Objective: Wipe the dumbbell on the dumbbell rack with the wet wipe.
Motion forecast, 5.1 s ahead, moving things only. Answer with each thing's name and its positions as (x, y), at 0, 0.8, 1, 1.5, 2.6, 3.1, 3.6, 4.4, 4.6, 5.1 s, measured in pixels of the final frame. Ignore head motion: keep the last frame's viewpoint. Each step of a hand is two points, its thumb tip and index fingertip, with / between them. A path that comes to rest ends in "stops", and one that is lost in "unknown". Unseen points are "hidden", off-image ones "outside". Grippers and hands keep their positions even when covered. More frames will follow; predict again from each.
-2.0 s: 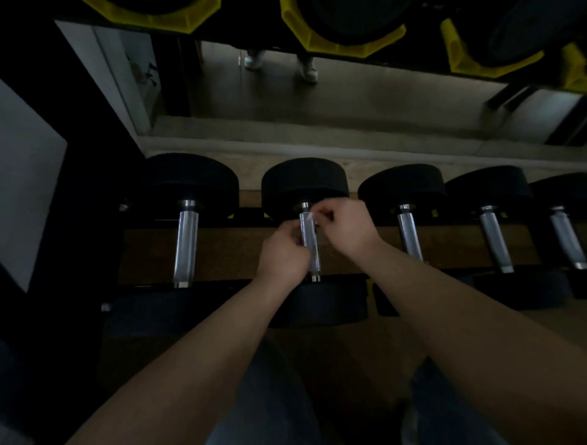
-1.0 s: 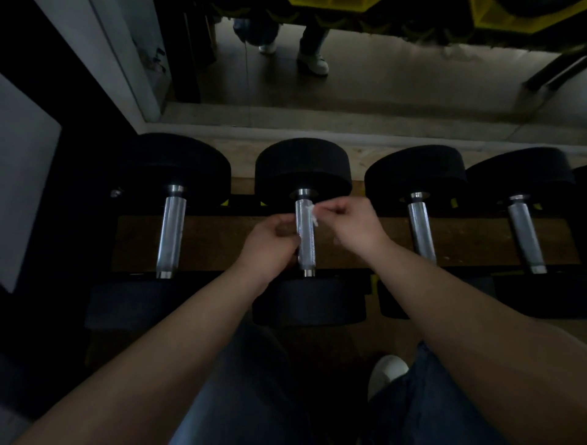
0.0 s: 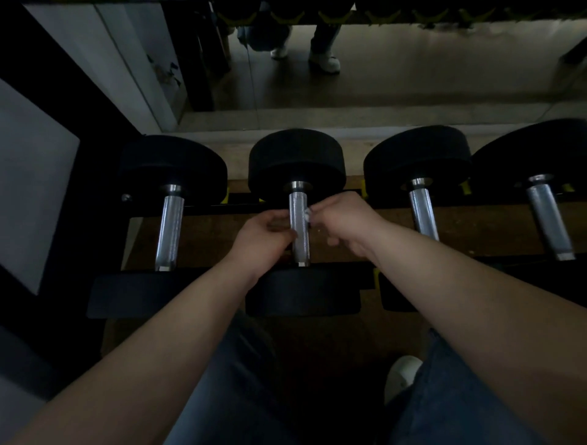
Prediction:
small white wet wipe: (308, 217) (312, 241) hidden hidden (311, 239) (299, 206) (299, 250) (301, 203) (295, 202) (285, 196)
left hand: (297, 230)/(294, 209) (297, 228)/(292, 208) (296, 230)/(294, 210) (290, 226)/(295, 217) (286, 241)/(300, 229) (297, 205)/(297, 195) (302, 256)/(297, 252) (301, 202)/(298, 203) (296, 205)/(295, 208) (288, 198)/(293, 202)
right hand: (305, 218)/(305, 214) (314, 249)/(304, 250) (315, 246)/(303, 240) (316, 228)/(312, 214) (314, 245)/(308, 243) (298, 207)/(293, 201) (310, 207)/(301, 204) (311, 209)/(303, 206) stops

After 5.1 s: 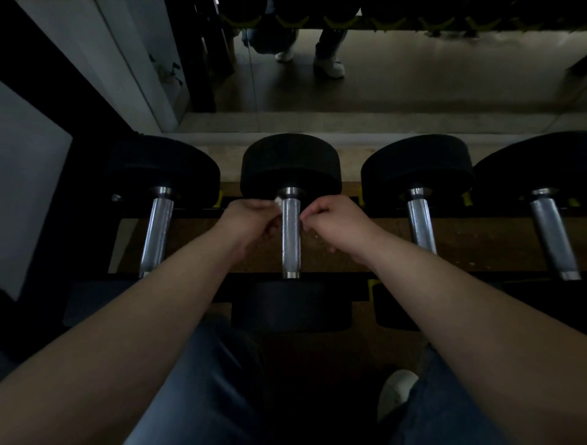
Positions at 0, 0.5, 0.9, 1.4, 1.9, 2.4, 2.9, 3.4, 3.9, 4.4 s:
small white wet wipe: (278, 202) (278, 206) (279, 209) (280, 213) (289, 213) (280, 223) (279, 210) (270, 220) (259, 233) (171, 210)
left hand: (281, 204)/(286, 208) (281, 235)/(294, 239) (284, 225)/(298, 222) (282, 218)/(286, 219) (285, 211)/(287, 211) (282, 228)/(289, 234) (278, 216)/(287, 214) (286, 244)/(299, 244) (261, 236)/(263, 245) (156, 203)/(162, 202)
right hand: (306, 220)/(297, 217) (306, 221)/(296, 218) (301, 213)/(297, 217) (302, 213)/(297, 218) (302, 213)/(295, 215) (299, 210)/(292, 213) (303, 208)/(294, 209) (303, 207)/(293, 205) (274, 219)/(265, 215) (170, 207)/(172, 200)

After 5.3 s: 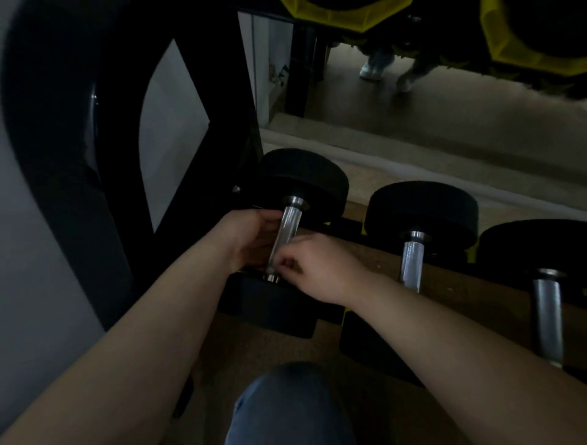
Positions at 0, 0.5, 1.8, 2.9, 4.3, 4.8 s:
small white wet wipe: (271, 270) (275, 265) (289, 224) (294, 217) (293, 246) (284, 275)
left hand: (272, 221)/(292, 217) (265, 226)/(290, 216) (263, 235)/(284, 221) (245, 255)/(277, 240) (256, 247)/(274, 243) (259, 247)/(275, 243)
right hand: (276, 271)/(271, 270) (275, 256)/(275, 258) (290, 230)/(281, 218) (295, 219)/(291, 217) (291, 261)/(291, 255) (290, 272)/(284, 275)

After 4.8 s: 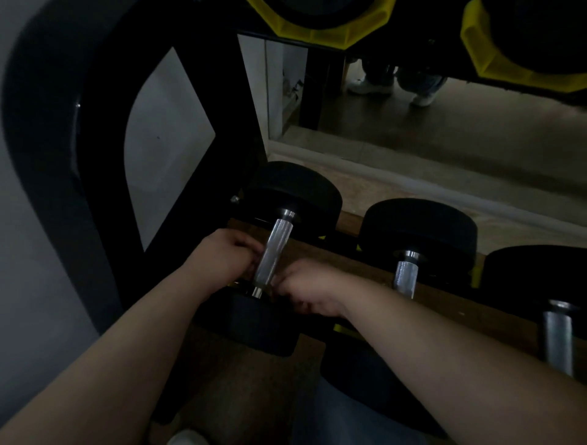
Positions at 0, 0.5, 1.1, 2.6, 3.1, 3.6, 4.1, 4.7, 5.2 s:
small white wet wipe: (271, 288) hidden hidden (277, 226) hidden hidden hidden hidden hidden
left hand: (247, 258)/(263, 255) (248, 258)/(262, 254) (248, 258)/(262, 253) (273, 227)/(278, 234) (268, 230)/(272, 238) (259, 260)/(273, 259) (263, 264)/(274, 264) (254, 274)/(264, 275) (246, 280)/(258, 284)
right hand: (277, 286)/(271, 288) (277, 286)/(266, 283) (289, 247)/(282, 237) (277, 238)/(293, 214) (272, 253)/(284, 219) (282, 249)/(294, 216) (295, 243)/(299, 220) (299, 241)/(300, 224) (302, 240)/(300, 228)

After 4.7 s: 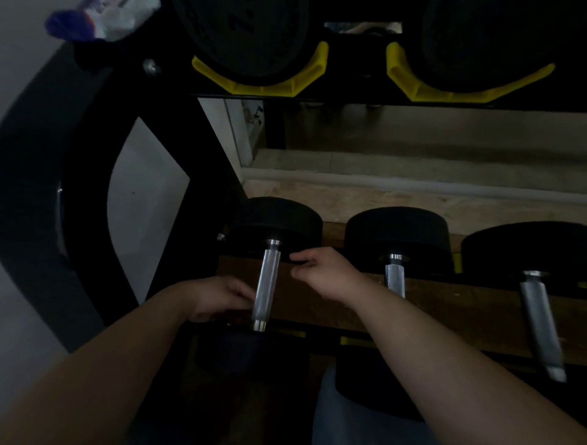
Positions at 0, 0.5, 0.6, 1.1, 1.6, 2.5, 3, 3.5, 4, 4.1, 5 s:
small white wet wipe: hidden hidden hidden hidden (255, 284) hidden hidden hidden (276, 295) (271, 270) (264, 259)
left hand: (254, 307)/(264, 306) (248, 314)/(261, 316) (261, 291)/(269, 286) (258, 290)/(265, 288) (255, 286)/(259, 282) (247, 281)/(256, 276) (249, 280)/(261, 279) (250, 283)/(264, 284) (248, 280)/(262, 281) (247, 280)/(260, 278) (259, 255)/(266, 257)
right hand: (291, 267)/(288, 250) (293, 266)/(289, 254) (291, 268)/(286, 256) (286, 280)/(279, 271) (280, 273)/(276, 271) (280, 277)/(274, 270) (278, 288)/(270, 281) (278, 303)/(271, 297) (276, 289)/(273, 289) (273, 269)/(269, 268) (272, 280)/(277, 246)

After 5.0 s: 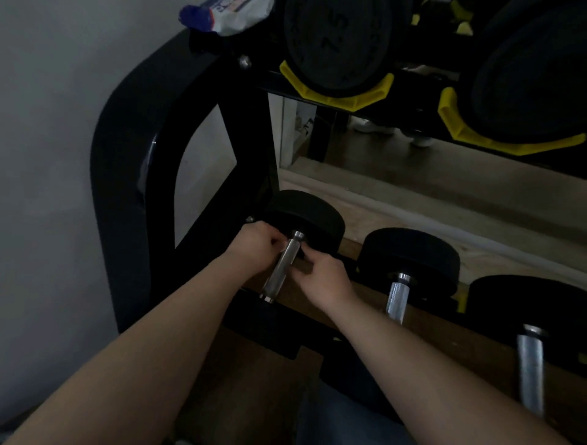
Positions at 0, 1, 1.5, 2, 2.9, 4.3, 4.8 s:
small white wet wipe: (285, 245) (289, 251) (291, 255) (300, 252) hidden hidden hidden
left hand: (282, 241)/(287, 244) (274, 267)/(280, 272) (290, 252)/(288, 248) (271, 262)/(277, 270) (268, 255)/(280, 255) (266, 258)/(279, 250) (267, 261)/(280, 252)
right hand: (288, 264)/(299, 237) (296, 259)/(304, 240) (290, 256)/(288, 244) (297, 254)/(296, 248) (292, 258)/(294, 255) (276, 282)/(278, 285) (274, 277)/(274, 278)

